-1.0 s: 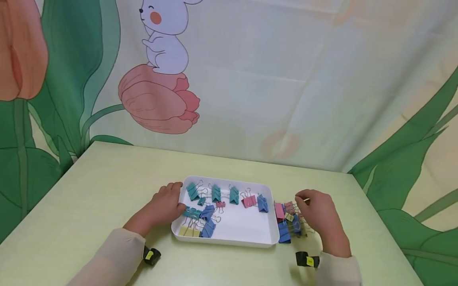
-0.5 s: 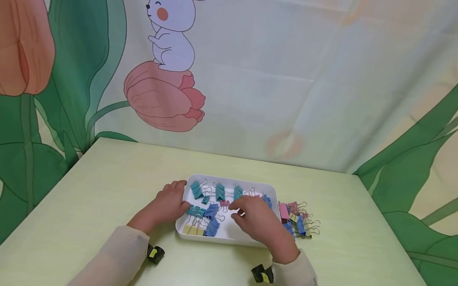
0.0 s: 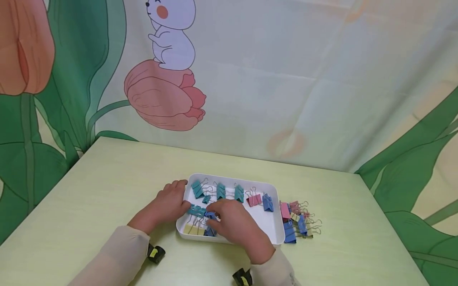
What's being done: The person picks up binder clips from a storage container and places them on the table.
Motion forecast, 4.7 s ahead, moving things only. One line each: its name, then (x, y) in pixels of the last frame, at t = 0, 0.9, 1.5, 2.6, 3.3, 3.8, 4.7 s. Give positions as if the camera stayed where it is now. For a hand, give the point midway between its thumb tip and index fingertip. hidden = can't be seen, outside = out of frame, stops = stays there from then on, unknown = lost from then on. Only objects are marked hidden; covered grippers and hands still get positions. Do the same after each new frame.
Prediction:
blue binder clip: (210, 231) (209, 229) (216, 215) (239, 197) (273, 200) (291, 199) (292, 206)
right hand: (205, 208) (207, 208) (214, 201) (239, 188) (272, 188) (288, 187) (288, 193)

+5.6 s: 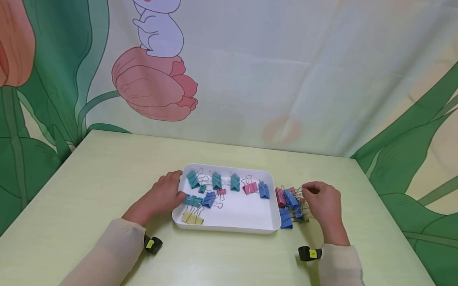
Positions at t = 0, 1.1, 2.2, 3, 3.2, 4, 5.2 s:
blue binder clip: (209, 199) (209, 199) (209, 199) (208, 200) (207, 199) (216, 196) (271, 170)
right hand: (290, 183) (277, 173) (216, 182) (208, 190) (208, 193) (216, 190) (271, 166)

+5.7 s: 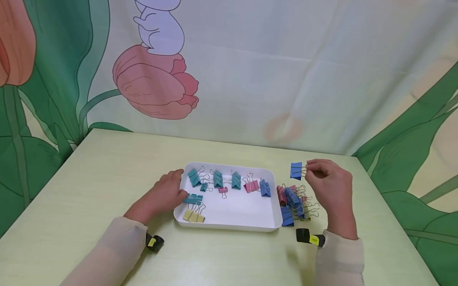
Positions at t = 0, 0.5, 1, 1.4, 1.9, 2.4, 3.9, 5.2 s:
blue binder clip: (296, 171) (302, 185) (315, 189) (312, 193) (307, 197) stops
right hand: (293, 166) (297, 176) (309, 180) (303, 183) (296, 185) (297, 183) (223, 178) (193, 200)

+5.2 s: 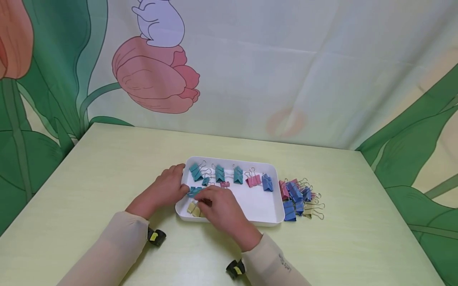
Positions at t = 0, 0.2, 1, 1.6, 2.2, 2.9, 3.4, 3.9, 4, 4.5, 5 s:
yellow binder clip: (195, 210) (196, 210) (211, 195) (234, 181) (270, 172) (296, 186) (294, 195) (291, 200) (290, 202) (286, 209) (286, 210)
right hand: (195, 195) (195, 195) (212, 182) (236, 170) (270, 162) (290, 171) (286, 181) (283, 186) (282, 186) (279, 185) (275, 184)

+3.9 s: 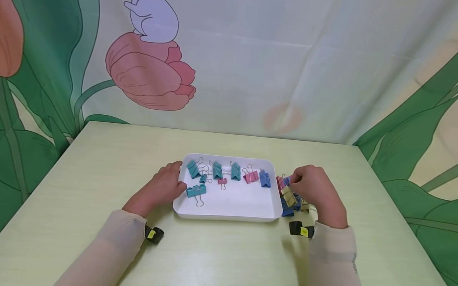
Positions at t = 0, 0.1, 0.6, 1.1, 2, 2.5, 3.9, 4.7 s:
yellow binder clip: (288, 196) (287, 198) (284, 205) stops
right hand: (281, 182) (280, 183) (276, 181) (273, 180) (217, 174) (194, 182) (193, 188) (200, 182)

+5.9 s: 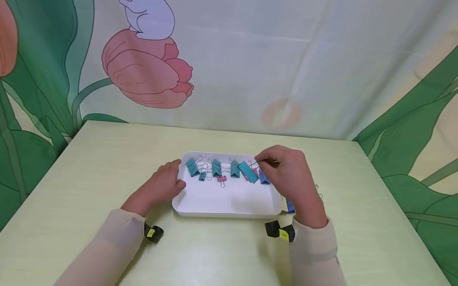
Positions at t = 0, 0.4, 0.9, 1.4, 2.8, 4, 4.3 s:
teal binder clip: (248, 172) (263, 169) (288, 168) (293, 187) (287, 194) (287, 194) hidden
right hand: (249, 160) (266, 156) (288, 156) (289, 171) (288, 176) (267, 153) (248, 151)

